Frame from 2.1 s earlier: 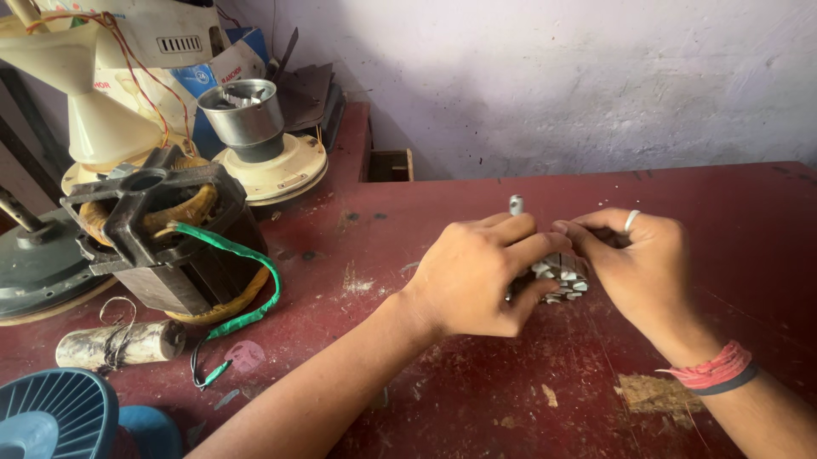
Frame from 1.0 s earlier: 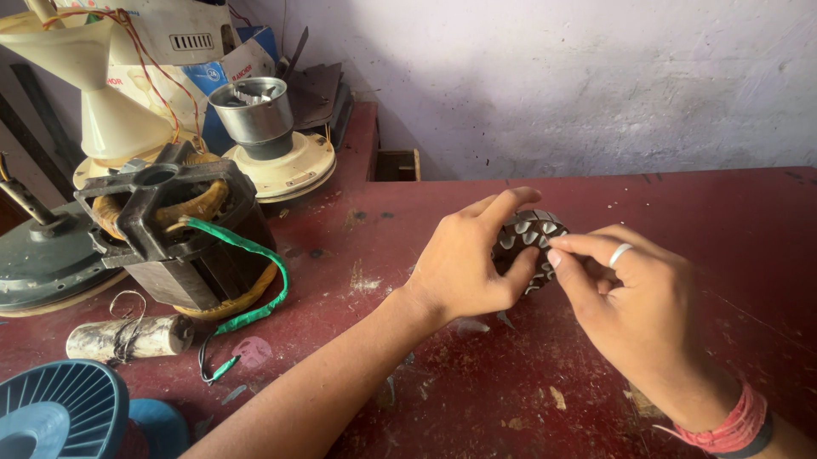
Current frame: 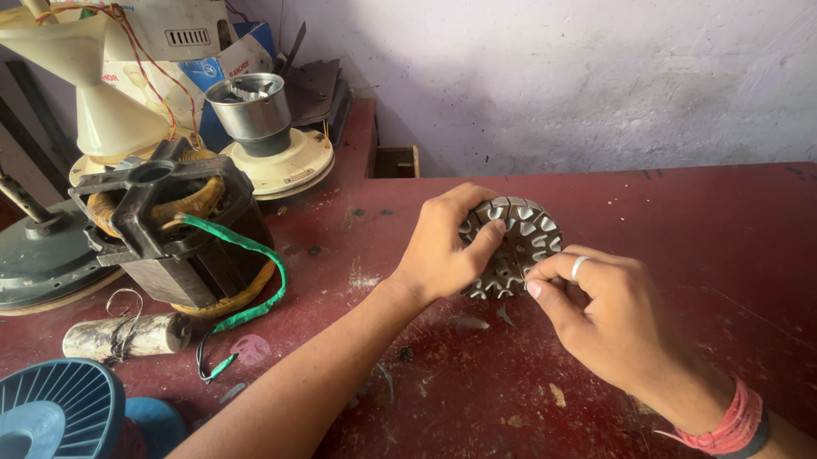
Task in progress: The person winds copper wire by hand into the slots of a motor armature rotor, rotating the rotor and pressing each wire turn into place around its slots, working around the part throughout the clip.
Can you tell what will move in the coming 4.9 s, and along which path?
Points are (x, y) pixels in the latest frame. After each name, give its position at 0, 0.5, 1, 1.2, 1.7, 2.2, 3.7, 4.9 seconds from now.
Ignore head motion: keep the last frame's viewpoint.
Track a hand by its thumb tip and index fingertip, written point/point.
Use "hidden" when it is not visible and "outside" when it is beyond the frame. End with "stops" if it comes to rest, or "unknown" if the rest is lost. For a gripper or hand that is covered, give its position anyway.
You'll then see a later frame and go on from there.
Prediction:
round slotted metal armature rotor: (509, 247) (508, 279) (532, 228) (547, 212) (572, 176) (615, 133) (624, 113) (706, 215)
thin copper wire: (522, 272) (526, 311) (539, 255) (555, 238) (581, 196) (627, 162) (753, 77) (691, 172)
left hand: (497, 228)/(497, 207) (519, 258)/(506, 247) (535, 215)/(527, 202) (549, 200)/(541, 188) (584, 165)/(577, 154) (628, 119)/(614, 114) (663, 100)/(632, 90) (701, 236)/(740, 191)
right hand: (535, 281)/(534, 277) (545, 340)/(543, 333) (551, 274)/(549, 262) (569, 257)/(562, 247) (600, 212)/(593, 210) (639, 194)/(640, 198) outside/(804, 73) (713, 163)/(715, 170)

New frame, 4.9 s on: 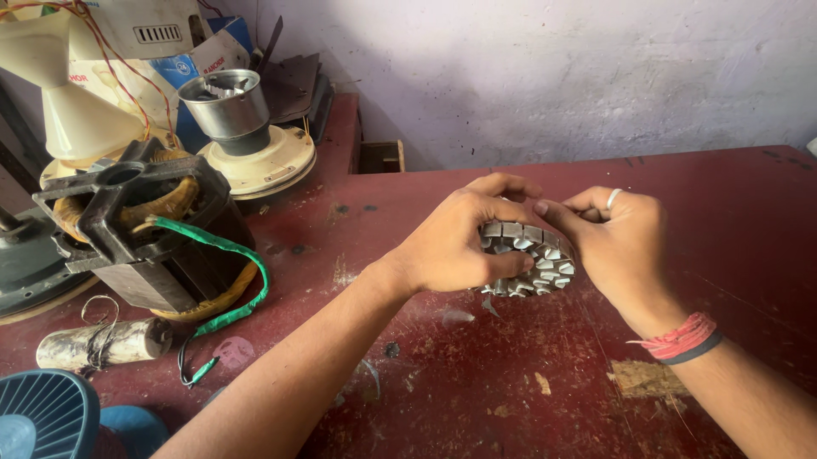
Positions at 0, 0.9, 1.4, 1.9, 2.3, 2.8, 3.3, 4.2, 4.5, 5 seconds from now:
round slotted metal armature rotor: (521, 254) (530, 243) (555, 238) (543, 216) (548, 217) (546, 216) (544, 216) (545, 208) (540, 205) (544, 196)
thin copper wire: (537, 212) (562, 224) (591, 222) (569, 198) (558, 228) (566, 234) (552, 248) (538, 260) stops
left hand: (516, 269)/(543, 237) (547, 234)/(553, 216) (567, 241)/(574, 197) (542, 220)/(575, 173) (541, 215)/(560, 181) (539, 197)/(542, 185) (559, 186)/(546, 187) (568, 193)/(561, 178) (559, 190)/(548, 183) (565, 168)/(555, 171)
right hand: (550, 206)/(555, 211) (572, 231)/(573, 220) (587, 232)/(589, 227) (577, 217)/(573, 191) (572, 241)/(568, 223) (586, 253)/(574, 238) (573, 271)/(556, 252) (558, 286)/(538, 276) (552, 286)/(540, 281) (548, 291)/(533, 297)

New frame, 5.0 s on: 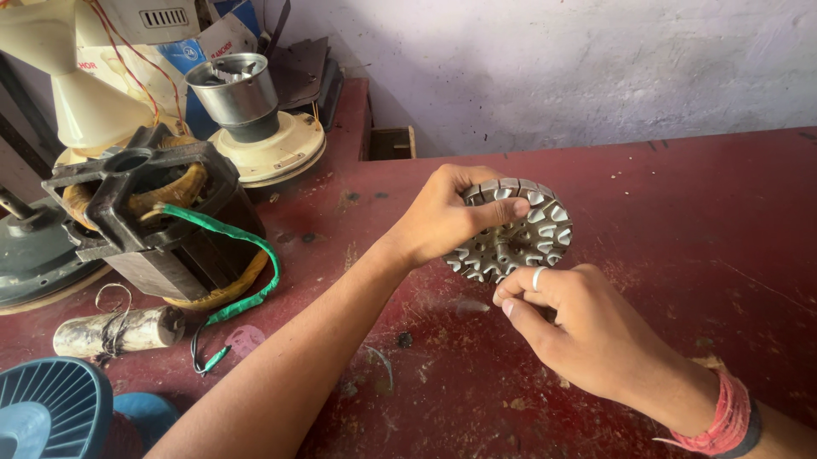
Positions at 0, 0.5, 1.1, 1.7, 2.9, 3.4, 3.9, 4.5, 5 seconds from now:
thin copper wire: (498, 283) (491, 288) (498, 286) (483, 279) (524, 248) (568, 196) (625, 200) (572, 186) (550, 199)
left hand: (523, 211)/(520, 210) (508, 210)/(508, 199) (522, 195)/(521, 206) (518, 200)/(518, 201) (519, 207)/(520, 198) (534, 220)/(529, 213) (537, 232)/(534, 213) (537, 231)/(534, 211) (538, 228)/(551, 176)
right hand: (505, 305)/(496, 309) (497, 323)/(486, 327) (529, 244)/(522, 217) (488, 318)/(482, 329) (534, 238)/(536, 242) (580, 188)/(584, 183) (591, 181)/(600, 176) (587, 188)/(577, 182) (564, 215)/(551, 178)

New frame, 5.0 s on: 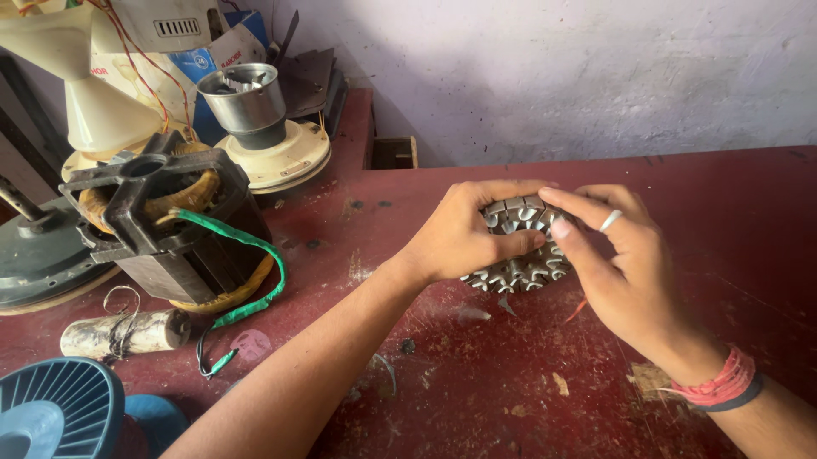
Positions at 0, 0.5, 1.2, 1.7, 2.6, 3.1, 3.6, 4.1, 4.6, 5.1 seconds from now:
round slotted metal armature rotor: (516, 244) (518, 242) (521, 243) (519, 242) (515, 236) (511, 236) (501, 234) stops
thin copper wire: (549, 217) (555, 234) (549, 214) (549, 223) (524, 266) (514, 281) (500, 287) (490, 295) (481, 295) (489, 248)
left hand: (537, 244)/(550, 195) (536, 240)/(550, 200) (533, 249)/(559, 188) (525, 244)/(538, 196) (514, 236)/(515, 202) (506, 233)/(507, 203) (518, 218)/(507, 210) (516, 235)/(513, 220) (513, 220)/(520, 217) (513, 213)/(516, 213)
right hand: (562, 232)/(550, 197) (569, 244)/(570, 245) (563, 228)/(560, 208) (556, 236)/(557, 220) (536, 275)/(532, 269) (518, 293)/(516, 297) (507, 300)/(508, 302) (489, 331)/(492, 329) (518, 265)/(511, 244) (503, 250)/(503, 243)

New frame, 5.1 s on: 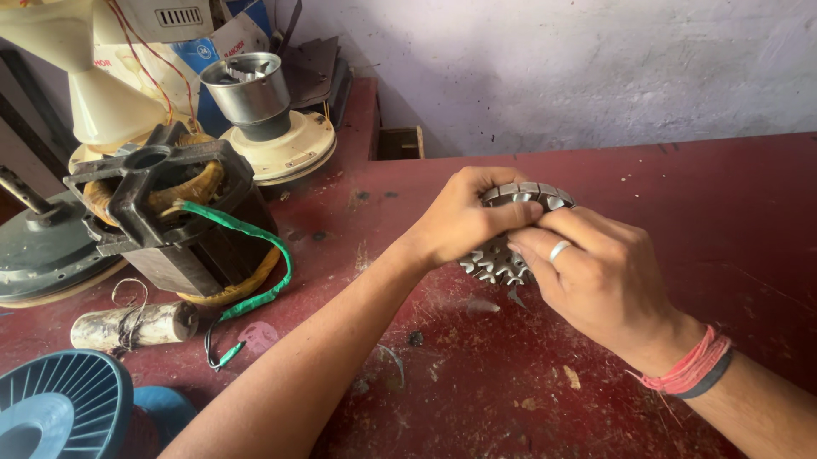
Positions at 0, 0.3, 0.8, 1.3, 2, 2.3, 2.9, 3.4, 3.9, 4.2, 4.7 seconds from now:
thin copper wire: (504, 245) (501, 266) (476, 332) (473, 354) (472, 338) (466, 339) (501, 257) (487, 338) (488, 352) (497, 344) (493, 340)
left hand: (527, 210)/(531, 210) (530, 223)/(524, 216) (522, 220)/(522, 206) (529, 215)/(517, 207) (509, 198)/(516, 198) (500, 185)/(511, 198) (522, 210)/(524, 203) (530, 213)/(524, 205) (515, 199)/(520, 206) (513, 191)/(524, 204) (534, 207)/(533, 209)
right hand: (519, 247)/(518, 241) (510, 267)/(518, 275) (487, 357)/(487, 353) (557, 228)/(570, 173) (560, 216)/(579, 182) (526, 232)/(517, 211) (522, 248)/(518, 253) (450, 452)/(457, 440) (539, 257)/(527, 248) (538, 235)/(531, 224) (533, 241)/(535, 236)

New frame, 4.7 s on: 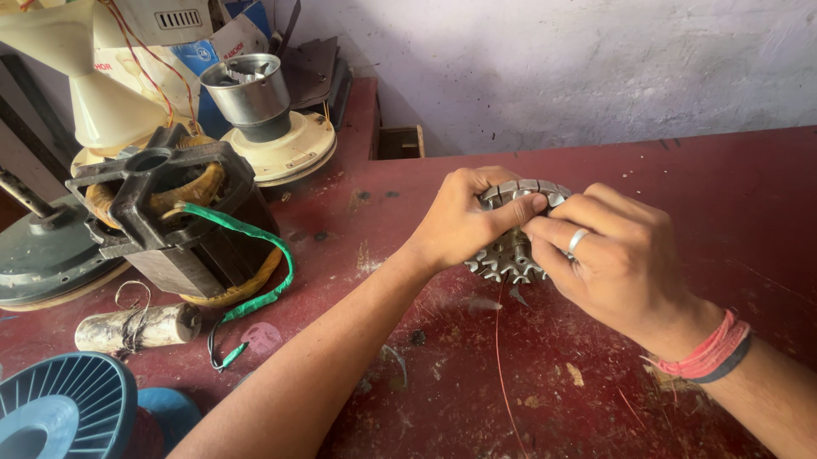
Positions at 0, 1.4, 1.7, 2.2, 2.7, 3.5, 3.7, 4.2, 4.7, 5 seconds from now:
round slotted metal armature rotor: (518, 231) (520, 229) (523, 229) (534, 235) (523, 228) (533, 231) stops
thin copper wire: (498, 331) (526, 257) (570, 207) (588, 194) (590, 182) (596, 181) (587, 204) (569, 199) (562, 210) (564, 212)
left hand: (536, 204)/(535, 206) (530, 208)/(527, 203) (532, 220)/(531, 206) (548, 236)/(544, 209) (534, 215)/(524, 203) (554, 229)/(538, 208) (557, 230)/(554, 194) (552, 227)/(562, 179) (549, 226)/(559, 172) (545, 227)/(555, 175)
right hand: (536, 236)/(537, 231) (538, 241)/(535, 231) (584, 205)/(581, 201) (595, 190)/(597, 180) (633, 195)/(630, 202) (622, 190)/(623, 183) (602, 204)/(596, 197) (578, 224)/(575, 194) (574, 225)/(570, 212) (576, 225)/(572, 216)

